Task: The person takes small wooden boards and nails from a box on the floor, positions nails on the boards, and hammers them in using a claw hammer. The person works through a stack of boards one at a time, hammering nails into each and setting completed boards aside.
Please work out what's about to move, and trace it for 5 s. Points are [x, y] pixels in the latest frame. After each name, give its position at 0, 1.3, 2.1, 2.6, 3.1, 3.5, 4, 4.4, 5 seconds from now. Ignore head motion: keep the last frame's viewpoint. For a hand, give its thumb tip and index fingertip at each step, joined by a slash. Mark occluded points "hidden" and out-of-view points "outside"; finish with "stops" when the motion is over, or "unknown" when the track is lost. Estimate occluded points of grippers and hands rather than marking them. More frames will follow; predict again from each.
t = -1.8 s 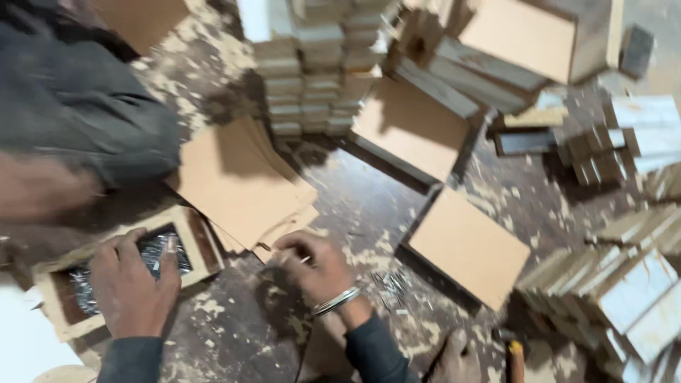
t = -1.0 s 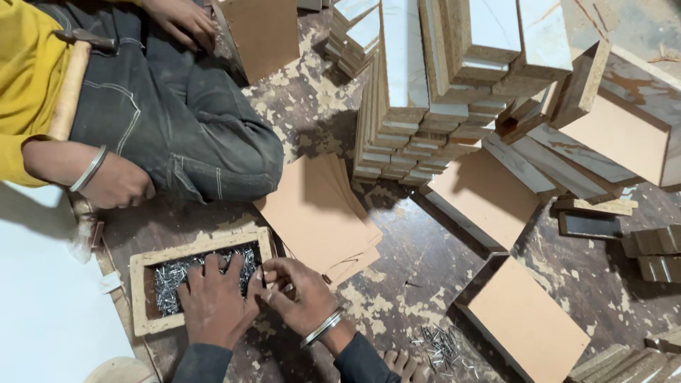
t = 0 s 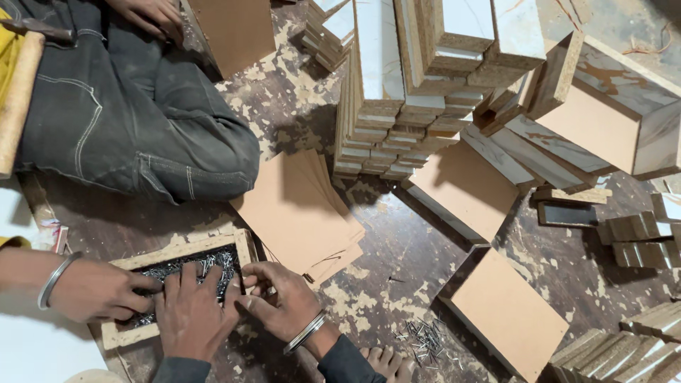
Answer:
handful of steel nails: hidden hidden [218, 280] [208, 280] [390, 320] [423, 331] [463, 344] [484, 348] [484, 348]
left hand: [232, 284]/[217, 270] [228, 278]/[214, 278] [227, 270]/[218, 276] [212, 257]/[202, 275] [354, 294]/[352, 294] [432, 314]/[417, 319] [407, 321]/[409, 319] [411, 338]/[400, 332] [442, 361]/[428, 366]
right hand: [246, 301]/[246, 272] [247, 304]/[249, 273] [254, 301]/[252, 271] [273, 297]/[275, 267] [376, 311]/[369, 295] [418, 327]/[412, 330] [413, 336]/[413, 333] outside/[478, 378] [451, 376]/[446, 368]

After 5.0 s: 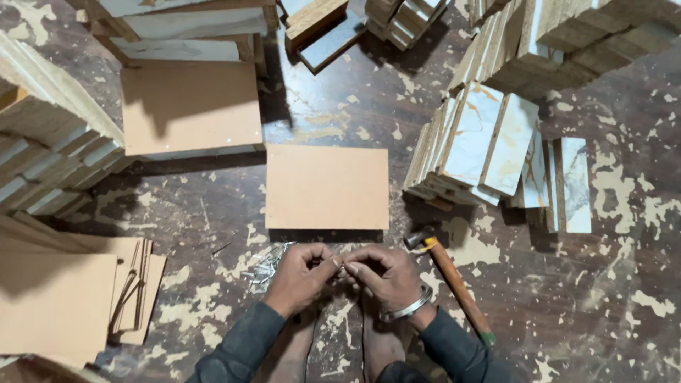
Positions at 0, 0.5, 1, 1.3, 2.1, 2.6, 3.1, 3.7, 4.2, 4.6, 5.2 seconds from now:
wooden-handled hammer: [452, 282] [452, 282] [452, 282] [447, 266] [445, 295] [414, 271] [407, 267] [425, 267] [408, 246] [402, 243] [410, 260]
single steel nail: hidden [347, 263] [353, 247] [348, 229] [355, 228] [361, 225] [355, 221] [360, 224] hidden hidden hidden
left hand: [340, 260]/[335, 273] [296, 272]/[287, 263] [347, 249]/[348, 245] [346, 234]/[348, 227] [348, 232]/[348, 223] [354, 225]/[354, 220] [354, 225]/[353, 218] [356, 227]/[352, 212] [363, 250]/[329, 184] [286, 280]/[279, 260] [284, 272]/[282, 252]
right hand: [353, 265]/[348, 262] [353, 261]/[349, 259] [369, 252]/[365, 248] [433, 278]/[458, 253] [435, 331]/[428, 314] [423, 313]/[424, 309] [425, 302]/[428, 296] [432, 300]/[433, 288] [425, 287]/[432, 283] [421, 285]/[429, 281] [428, 294]/[433, 286]

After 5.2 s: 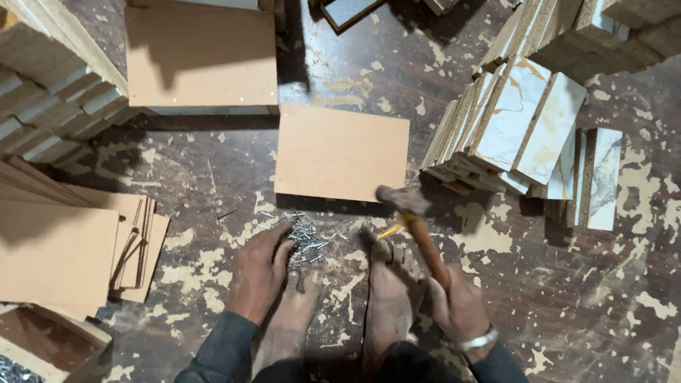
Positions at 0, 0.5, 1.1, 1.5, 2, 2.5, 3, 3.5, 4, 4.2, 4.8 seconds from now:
wooden-handled hammer: [422, 243] [406, 232] [382, 234] [360, 228] [350, 230] [366, 218] [345, 236] [369, 228] [438, 243] [420, 298] [420, 298]
small wooden drawer box with tan base: [342, 153] [342, 153] [342, 153] [342, 153] [342, 153] [342, 153] [342, 153] [342, 153] [342, 153] [340, 148] [376, 196]
single steel nail: hidden [323, 226] [320, 194] [316, 191] [313, 188] [318, 191] hidden hidden hidden hidden hidden
left hand: [289, 243]/[288, 223] [315, 230]/[312, 210] [313, 199]/[316, 186] [313, 189]/[312, 181] [314, 190]/[312, 183] [321, 208]/[299, 157] [316, 206]/[301, 158] [313, 204]/[299, 156] [314, 206]/[295, 164] [311, 205]/[290, 161] [327, 213]/[315, 168]
right hand: [432, 276]/[438, 269] [418, 269]/[424, 266] [403, 271]/[409, 266] [395, 268]/[402, 254] [401, 266]/[405, 251] [401, 261]/[405, 259] [399, 258]/[403, 239] [403, 265]/[406, 256] [434, 254]/[455, 231] [390, 217]/[407, 180] [382, 225]/[383, 184]

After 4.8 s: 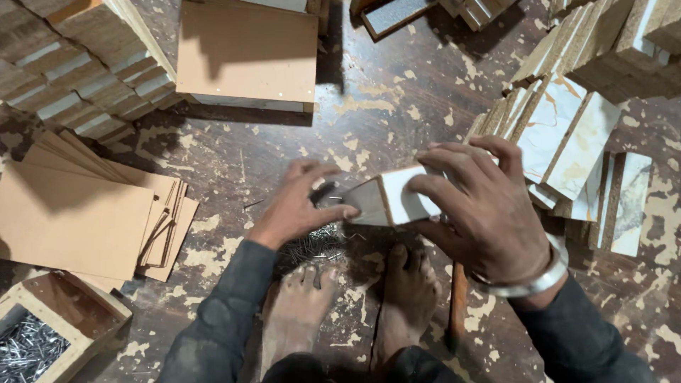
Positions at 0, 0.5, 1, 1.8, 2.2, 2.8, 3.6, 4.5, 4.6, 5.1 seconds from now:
wooden-handled hammer: [458, 296] [458, 296] [458, 296] [487, 277] [656, 356] [536, 285] [479, 265] [466, 254] stops
small wooden drawer box with tan base: [402, 198] [408, 198] [435, 201] [435, 201] [435, 201] [435, 201] [435, 201] [436, 208] stops
single steel nail: hidden hidden hidden [339, 204] [409, 208] [405, 211] [394, 208] [407, 212] stops
left hand: [347, 213]/[339, 169] [316, 241]/[315, 230] [302, 231]/[303, 210] [330, 219]/[333, 201] [395, 211]/[395, 200] [387, 208]/[393, 200] [383, 212]/[386, 202] [403, 231]/[395, 185] [406, 225]/[398, 195] [410, 223]/[398, 205]
right hand: [406, 226]/[412, 186] [404, 227]/[422, 186] [479, 263]/[505, 251] [499, 328]/[490, 322] [567, 347]/[564, 340] [547, 329]/[540, 326] [516, 321]/[507, 320] [482, 302]/[479, 300] [480, 297]/[476, 293] [477, 296]/[472, 291]

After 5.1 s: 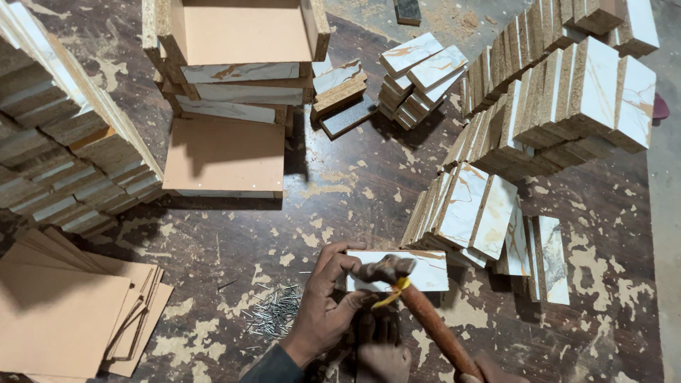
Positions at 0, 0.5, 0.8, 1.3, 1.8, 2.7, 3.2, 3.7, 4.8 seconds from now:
wooden-handled hammer: [428, 316] [469, 338] [478, 312] [448, 314] [441, 324] [472, 317] [566, 358] [483, 324] [424, 356]
small wooden drawer box with tan base: [396, 271] [394, 270] [392, 272] [394, 279] [398, 275] [399, 272] [403, 272] [364, 242] [343, 239]
left hand: [371, 290]/[360, 274] [377, 292]/[365, 276] [379, 293]/[365, 275] [368, 308]/[363, 243] [352, 295]/[361, 246] [353, 294]/[365, 245] [353, 294]/[367, 243] [338, 266]/[324, 225] [288, 316]/[281, 292]
right hand: [452, 362]/[449, 358] [456, 355]/[455, 353] [469, 361]/[468, 359] [472, 362]/[473, 360] [466, 362]/[466, 360] [485, 365]/[488, 361] [486, 363]/[489, 359] [434, 354]/[443, 336] [377, 281]/[386, 233]

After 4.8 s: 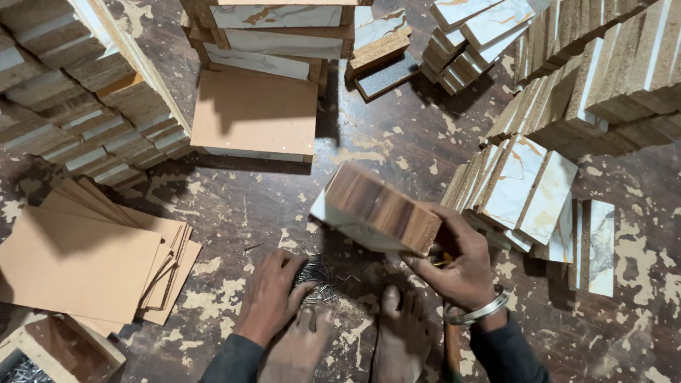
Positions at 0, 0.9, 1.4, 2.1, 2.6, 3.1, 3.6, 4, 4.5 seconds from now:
wooden-handled hammer: [451, 335] [451, 335] [455, 311] [509, 302] [494, 280] [567, 308] [497, 270] [495, 273] [495, 285]
single steel nail: hidden [366, 275] [419, 254] [422, 225] stops
left hand: [311, 281]/[304, 257] [350, 281]/[360, 263] [406, 263]/[415, 250] [410, 224]/[414, 217] [406, 223]/[411, 217] [403, 244]/[404, 180] [393, 239]/[405, 188] stops
right hand: [406, 256]/[420, 207] [433, 297]/[460, 269] [456, 356]/[454, 339] [511, 360]/[517, 344] [522, 354]/[522, 347] [535, 355]/[530, 341] [529, 342]/[525, 337] [513, 339]/[510, 336] [507, 337]/[506, 332]

